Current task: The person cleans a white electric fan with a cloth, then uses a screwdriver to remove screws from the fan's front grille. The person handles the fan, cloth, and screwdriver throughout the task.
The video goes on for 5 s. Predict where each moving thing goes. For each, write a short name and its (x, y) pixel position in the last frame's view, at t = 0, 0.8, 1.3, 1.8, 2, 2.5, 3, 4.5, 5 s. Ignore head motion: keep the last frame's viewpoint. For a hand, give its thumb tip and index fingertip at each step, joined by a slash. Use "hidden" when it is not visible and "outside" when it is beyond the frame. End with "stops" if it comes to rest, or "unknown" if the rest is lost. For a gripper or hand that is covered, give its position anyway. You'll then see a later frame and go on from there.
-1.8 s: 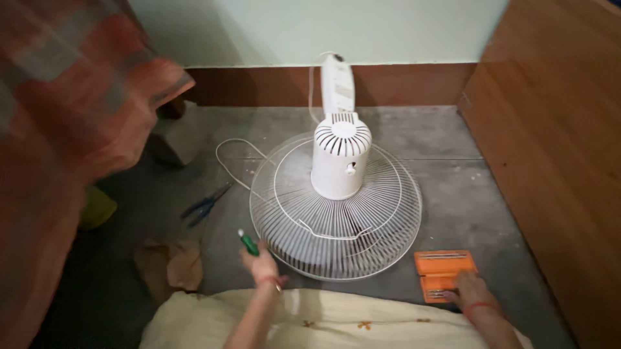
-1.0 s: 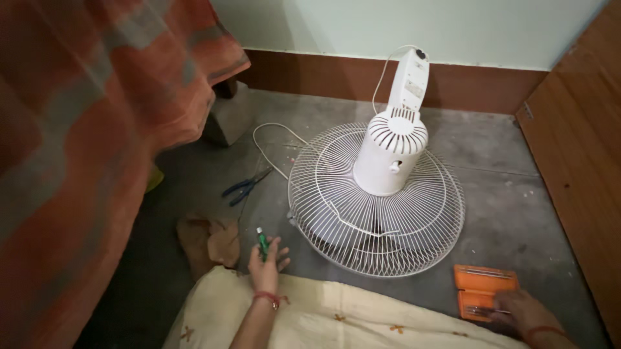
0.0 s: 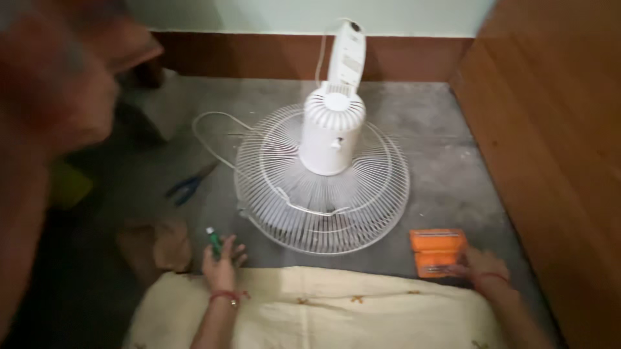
green screwdriver handle: (214, 243) (215, 244) (215, 243) (217, 243) (218, 241) (219, 242) (220, 243) (341, 219) (414, 250)
orange screwdriver bit case: (439, 253) (440, 253) (440, 243) (441, 237) stops
left hand: (230, 240)/(225, 238) (226, 241)/(222, 237) (227, 241)/(222, 236) (230, 240)/(226, 237) (231, 240)/(226, 236) (231, 240)/(227, 237) (232, 241)/(227, 236) (342, 224)/(342, 208) (407, 255)/(413, 240)
right hand: (449, 269)/(463, 262) (449, 272)/(456, 266) (450, 265)/(453, 262) (431, 252)/(429, 247) (420, 245)/(418, 241) (414, 243)/(416, 239) (414, 239)/(418, 235) (416, 237)/(420, 235) (417, 235)/(415, 233)

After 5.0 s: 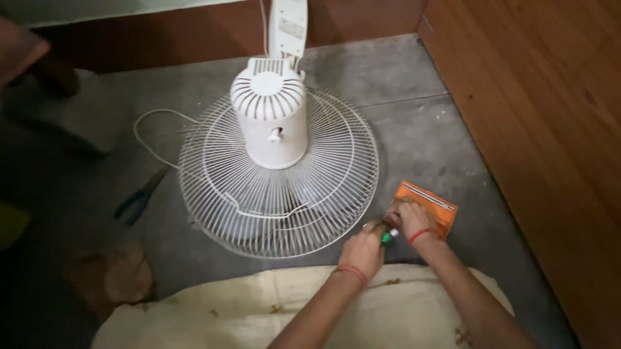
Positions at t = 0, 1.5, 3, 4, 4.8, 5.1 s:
green screwdriver handle: (386, 238) (388, 245) outside outside outside outside
left hand: (379, 244)/(384, 227) (372, 247)/(388, 219) outside outside outside outside
right hand: (393, 216)/(392, 215) (409, 214)/(412, 211) (375, 345)/(354, 310) outside outside outside

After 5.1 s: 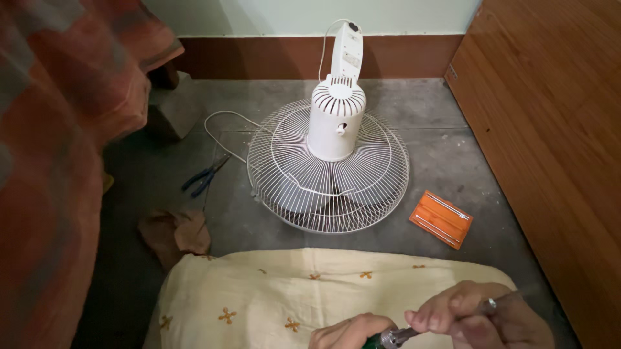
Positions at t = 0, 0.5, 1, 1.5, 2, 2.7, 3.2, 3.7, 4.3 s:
green screwdriver handle: (376, 342) (378, 344) (376, 342) (390, 337) (384, 330) (384, 310) (380, 323) stops
metal screwdriver bit: (466, 312) (460, 320) (451, 307) (440, 275) (453, 292) (426, 253) (468, 300) (468, 302) (461, 291)
left hand: (389, 329)/(382, 326) (394, 329)/(386, 324) (395, 343)/(392, 333) (374, 327)/(385, 319) (379, 317)/(396, 310) (379, 314)/(389, 306) (391, 326)/(387, 303) (388, 331)/(385, 306) (391, 325)/(390, 302)
right hand: (475, 318)/(458, 303) (448, 320)/(439, 311) (443, 309)/(425, 309) (412, 332)/(371, 329) (406, 325)/(390, 317) (407, 304)/(368, 282) (398, 323)/(403, 298) (404, 322)/(390, 296) (402, 327)/(388, 303)

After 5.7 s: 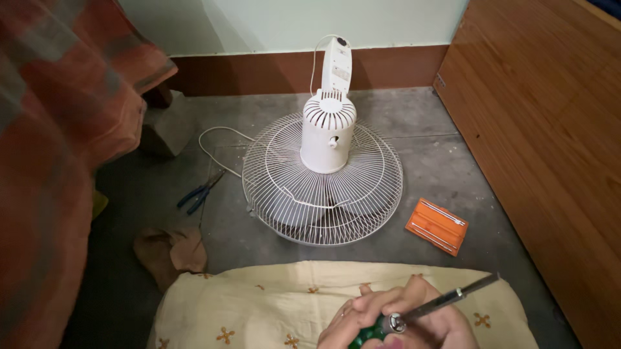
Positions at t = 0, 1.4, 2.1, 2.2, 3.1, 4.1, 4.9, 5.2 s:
green screwdriver handle: (372, 334) (382, 330) (376, 326) (376, 325) (360, 321) (354, 241) (361, 224) (356, 230)
metal screwdriver bit: (450, 298) (419, 263) (407, 252) (406, 252) (415, 250) (368, 158) (388, 150) (363, 147)
left hand: (379, 331)/(381, 306) (366, 332)/(379, 325) (365, 332)/(375, 324) (366, 332)/(375, 324) (374, 319)/(360, 305) (345, 218)/(364, 232) (364, 205)/(371, 222) (356, 210)/(374, 216)
right hand: (385, 336)/(389, 309) (390, 318)/(371, 296) (398, 310)/(363, 295) (388, 319)/(367, 294) (381, 297)/(367, 289) (372, 196)/(349, 201) (378, 183)/(356, 192) (375, 194)/(352, 196)

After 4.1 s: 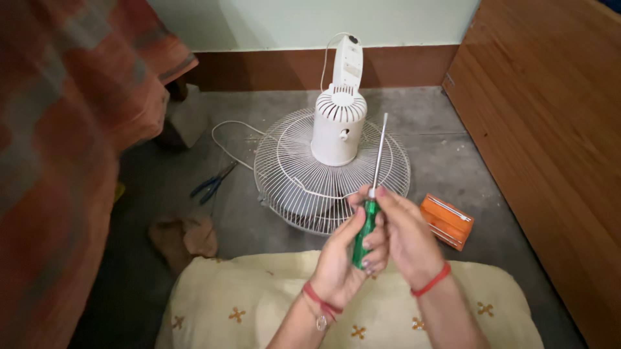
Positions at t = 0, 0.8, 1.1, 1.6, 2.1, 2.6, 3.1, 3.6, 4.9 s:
green screwdriver handle: (365, 233) (372, 217) (367, 221) (384, 255) (388, 270) (378, 249) (424, 325) (426, 330) (408, 319)
metal screwdriver bit: (380, 152) (401, 145) (376, 141) (359, 179) (361, 184) (354, 186) (424, 255) (419, 280) (355, 272)
left hand: (357, 210)/(375, 224) (376, 198)/(382, 215) (367, 202)/(384, 209) (373, 214)/(385, 211) (380, 230)/(388, 236) (374, 229)/(382, 229) (411, 326)/(432, 318) (426, 346)/(428, 319) (381, 307)/(384, 300)
right hand: (384, 189)/(360, 195) (390, 177)/(368, 185) (388, 187)/(364, 188) (390, 228)/(372, 240) (390, 245)/(380, 267) (373, 246)/(375, 228) (406, 278)/(386, 267) (422, 312)/(396, 293) (409, 331)/(398, 328)

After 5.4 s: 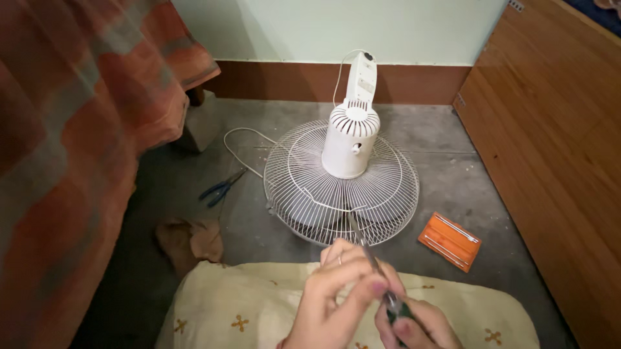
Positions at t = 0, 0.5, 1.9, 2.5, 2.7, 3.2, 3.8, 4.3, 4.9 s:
white electric fan: (343, 166) (343, 166) (343, 166) (325, 156) (323, 154) (313, 144) stops
green screwdriver handle: (402, 318) (395, 297) (292, 286) (263, 277) (265, 278) (266, 276) (259, 262) (242, 234) (242, 231)
metal screwdriver bit: (374, 264) (363, 230) (275, 238) (248, 230) (251, 229) (251, 231) (246, 219) (240, 199) (241, 197)
left hand: (381, 281)/(392, 290) (377, 270)/(405, 273) (281, 255)/(291, 263) (253, 250)/(266, 254) (255, 249)/(268, 253) (258, 251)/(270, 251) (256, 250)/(251, 238) (246, 228)/(239, 219) (245, 224)/(240, 216)
right hand: (406, 321)/(389, 332) (402, 279)/(401, 313) (362, 253)/(358, 256) (353, 211)/(350, 220) (350, 204)/(347, 215) (333, 192)/(326, 215) (336, 186)/(323, 216) (332, 190)/(321, 212) (331, 194)/(326, 208)

